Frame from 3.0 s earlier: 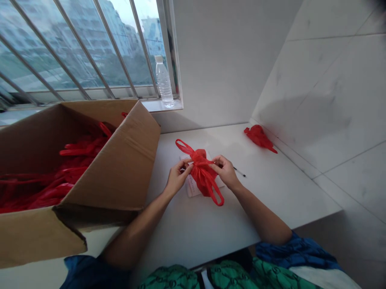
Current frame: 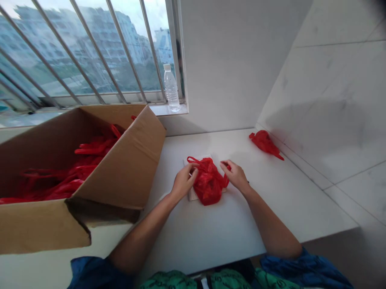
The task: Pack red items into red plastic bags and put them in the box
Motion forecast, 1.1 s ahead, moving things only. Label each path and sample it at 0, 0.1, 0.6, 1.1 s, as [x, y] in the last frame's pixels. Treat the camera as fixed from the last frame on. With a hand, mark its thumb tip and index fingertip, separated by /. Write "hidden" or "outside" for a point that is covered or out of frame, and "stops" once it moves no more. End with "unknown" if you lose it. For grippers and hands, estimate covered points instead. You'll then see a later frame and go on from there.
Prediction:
knotted red plastic bag: [208, 181] [207, 183] [199, 201] [17, 122]
left hand: [196, 171]/[197, 164] [201, 174]/[202, 170] [203, 189]/[202, 174] outside
right hand: [221, 162]/[218, 159] [215, 171]/[215, 170] [218, 178]/[209, 181] [220, 171]/[212, 173]

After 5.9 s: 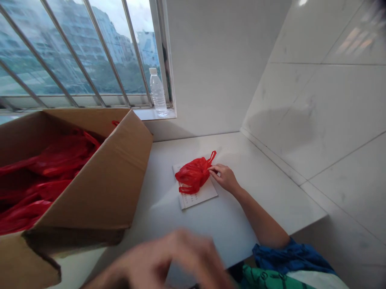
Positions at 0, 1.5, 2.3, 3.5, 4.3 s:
knotted red plastic bag: [194, 174] [191, 184] [192, 177] [187, 169] [195, 181]
left hand: outside [182, 174]/[187, 173] [177, 173]/[182, 172] [183, 176]/[186, 171] [190, 181]/[188, 176]
right hand: [209, 172]/[207, 172] [198, 178]/[196, 177] [206, 174]/[206, 168] [204, 177]/[202, 172] [203, 176]/[209, 162]

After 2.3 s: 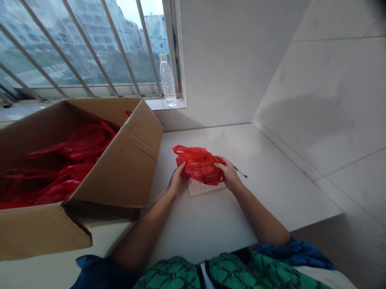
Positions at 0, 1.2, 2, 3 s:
knotted red plastic bag: [200, 166] [196, 158] [203, 170] [196, 174]
left hand: [186, 161]/[191, 161] [192, 165]/[194, 160] [198, 170]/[197, 165] [205, 170]/[205, 159]
right hand: [214, 163]/[214, 158] [212, 166]/[210, 162] [211, 166]/[218, 152] [205, 170]/[205, 159]

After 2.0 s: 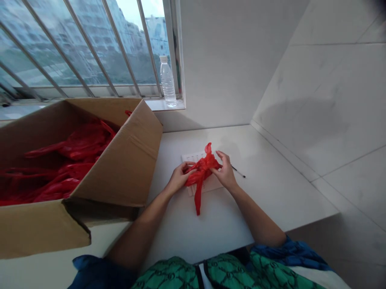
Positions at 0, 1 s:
knotted red plastic bag: [202, 170] [194, 174]
left hand: [197, 169]/[195, 165] [204, 170]/[204, 159]
right hand: [210, 166]/[216, 152] [203, 170]/[204, 159]

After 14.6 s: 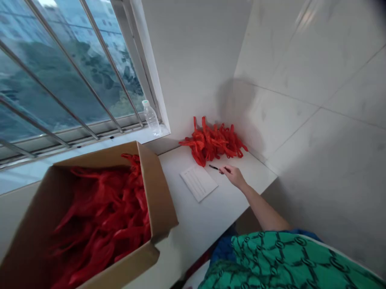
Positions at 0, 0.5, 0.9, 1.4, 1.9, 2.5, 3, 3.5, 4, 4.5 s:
knotted red plastic bag: hidden [232, 144] [250, 159] [210, 192] [204, 185] [200, 184] [202, 184] [204, 184] [203, 183] [202, 187]
right hand: [223, 168]/[222, 172] [236, 143]/[238, 142] [252, 159]/[252, 155] [221, 184]/[217, 181] [217, 179]/[215, 179] [209, 183]/[205, 177] [205, 183]/[202, 180] [209, 176]/[204, 173] [208, 180]/[206, 176] [210, 182]/[206, 174]

